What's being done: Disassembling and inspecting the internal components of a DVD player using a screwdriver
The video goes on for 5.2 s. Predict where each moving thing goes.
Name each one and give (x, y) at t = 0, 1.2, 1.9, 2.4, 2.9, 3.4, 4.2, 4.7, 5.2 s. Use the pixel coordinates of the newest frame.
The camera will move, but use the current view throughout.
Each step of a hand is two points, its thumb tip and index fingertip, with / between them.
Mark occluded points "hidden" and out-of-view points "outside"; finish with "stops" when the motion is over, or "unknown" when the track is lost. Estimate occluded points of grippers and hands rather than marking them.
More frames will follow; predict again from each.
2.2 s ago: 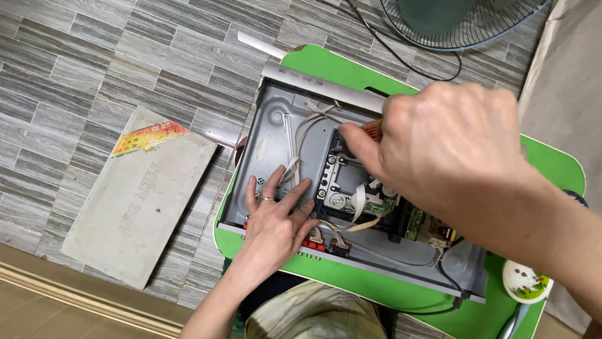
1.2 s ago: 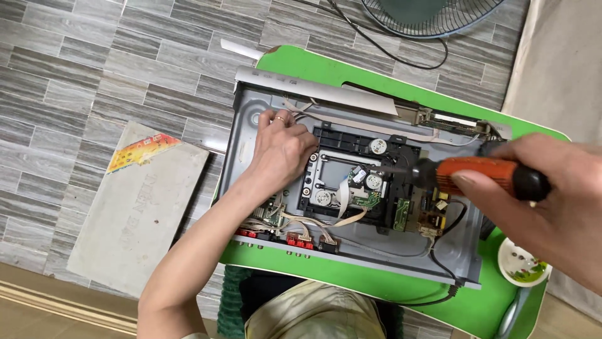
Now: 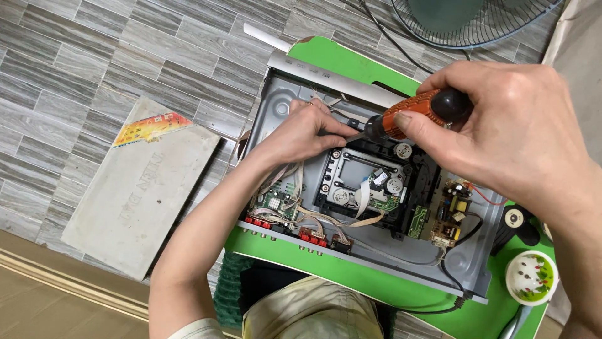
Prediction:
orange and black screwdriver: (400, 118) (389, 120) (377, 127) (372, 123) (377, 123) (389, 122) (477, 160) outside outside
left hand: (346, 146)/(360, 134) (346, 148)/(354, 136) (348, 150)/(353, 136) (350, 152)/(349, 135) (344, 151)/(342, 139) (348, 148)/(336, 139) (358, 164)/(352, 163) outside (440, 321)/(445, 315)
right hand: (405, 115)/(423, 104) (388, 131)/(401, 98) (371, 147)/(377, 99) (372, 120)/(401, 99) (373, 140)/(376, 107) (402, 136)/(392, 101) (484, 182)/(520, 126) outside outside

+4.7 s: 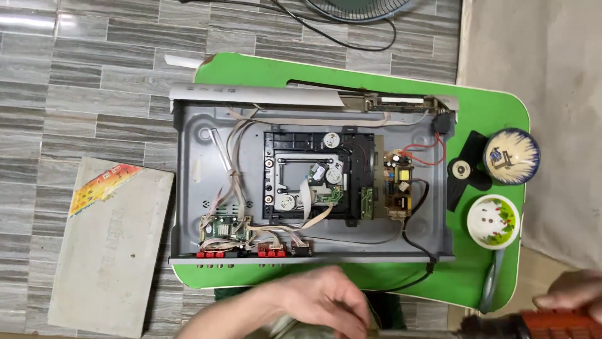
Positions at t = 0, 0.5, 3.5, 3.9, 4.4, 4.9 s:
orange and black screwdriver: (513, 328) outside (533, 307) (534, 283) (521, 267) (513, 265)
left hand: (362, 335)/(367, 331) (396, 299)/(399, 292) (372, 234)/(365, 221) (347, 227)/(356, 219) (359, 228)/(358, 224) (358, 223)/(358, 219)
right hand: (587, 317)/(547, 305) outside outside outside (537, 286)/(574, 262) (516, 272)/(543, 264)

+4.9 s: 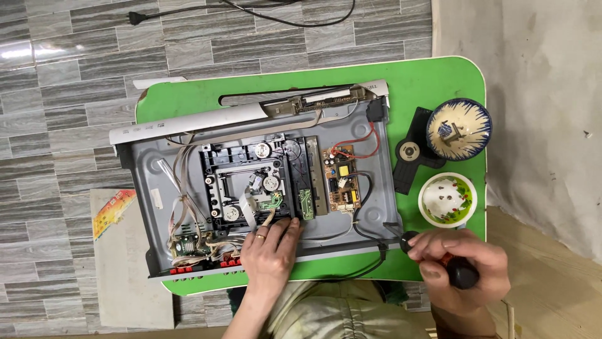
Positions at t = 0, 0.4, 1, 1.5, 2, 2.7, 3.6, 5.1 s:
orange and black screwdriver: (428, 252) (416, 251) (436, 247) (471, 257) (494, 235) (434, 216) (419, 242) (428, 245)
open silver DVD player: (262, 184) (262, 184) (262, 184) (262, 184) (262, 184) (262, 184) (268, 187) (251, 191)
left hand: (299, 222)/(296, 219) (302, 225)/(296, 219) (294, 229)/(290, 225) (295, 234)/(289, 226) (294, 247)/(288, 238) (209, 157)/(199, 132) (118, 154)/(111, 141) (155, 265)/(150, 240)
right hand: (432, 258)/(454, 250) (393, 256)/(410, 244) (429, 257)/(451, 237) (517, 306)/(521, 247) (522, 251)/(486, 227) (420, 249)/(414, 214) (416, 262)/(413, 221) (396, 245)/(414, 241)

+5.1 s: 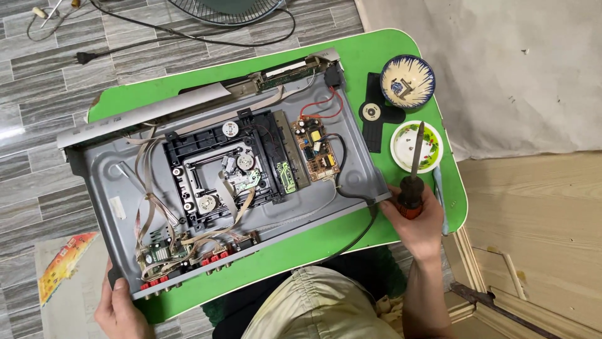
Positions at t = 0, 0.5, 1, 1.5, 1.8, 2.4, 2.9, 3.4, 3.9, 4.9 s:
orange and black screwdriver: (412, 186) (427, 212) (406, 206) (402, 199) (403, 199) (410, 211) (416, 221) stops
grey cable with white connector: (310, 212) (310, 212) (310, 212) (319, 210) (317, 207) (322, 212) (330, 203) (324, 204) stops
left hand: (122, 282)/(113, 256) (109, 285)/(86, 277) (290, 234)/(290, 226) (288, 211)/(294, 226) (305, 209)/(300, 219) (301, 225)/(312, 219) (327, 226)/(326, 212) (328, 225)/(325, 213) (330, 224)/(324, 220) (331, 223)/(323, 228)
right hand: (383, 202)/(398, 193) (414, 235)/(433, 219) (398, 226)/(416, 207) (391, 220)/(410, 192) (408, 212)/(422, 191) (328, 190)/(340, 186) (333, 147)/(324, 141) (357, 170)/(355, 169) (349, 175)/(348, 174) (330, 174)/(331, 178)

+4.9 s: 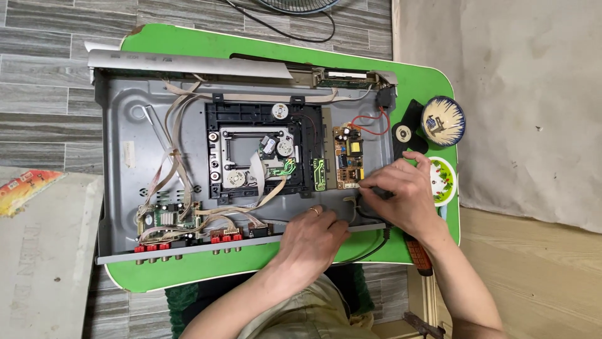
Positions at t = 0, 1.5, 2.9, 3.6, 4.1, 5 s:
black power cord with white connector: (359, 205) (360, 204) (368, 193) (364, 197) (362, 201) (358, 203)
red wire pair: (373, 124) (373, 124) (378, 121) (381, 111) (384, 111) (373, 122)
left hand: (348, 231)/(339, 234) (348, 230)/(341, 232) (359, 133)/(361, 109) (363, 113)/(365, 110) (372, 112)/(373, 103) (359, 222)/(353, 215)
right hand: (361, 184)/(363, 189) (368, 186)/(361, 186) (387, 178)/(387, 178) (385, 183)/(385, 183) (388, 184)/(387, 181) (374, 168)/(373, 150)

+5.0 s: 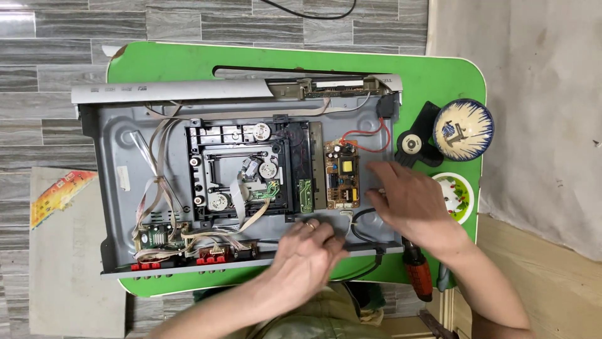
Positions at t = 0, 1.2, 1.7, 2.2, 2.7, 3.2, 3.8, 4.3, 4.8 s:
orange and black screwdriver: (414, 259) (414, 259) (414, 255) (518, 312) (458, 225) (442, 219) (431, 220) (422, 232) (520, 301)
left hand: (346, 251)/(340, 242) (345, 250)/(339, 246) (344, 252)/(342, 243) (344, 253)/(339, 242) (346, 254)/(338, 246) (345, 253)/(337, 247) (346, 254)/(337, 247) (344, 252)/(336, 250) (351, 265)/(338, 250)
right hand: (369, 190)/(371, 168) (407, 236)/(413, 192) (413, 288)/(437, 279) outside/(583, 317) (499, 241)/(488, 206) (476, 232)/(470, 199) (463, 232)/(458, 198) (430, 248)/(441, 216) outside/(584, 311)

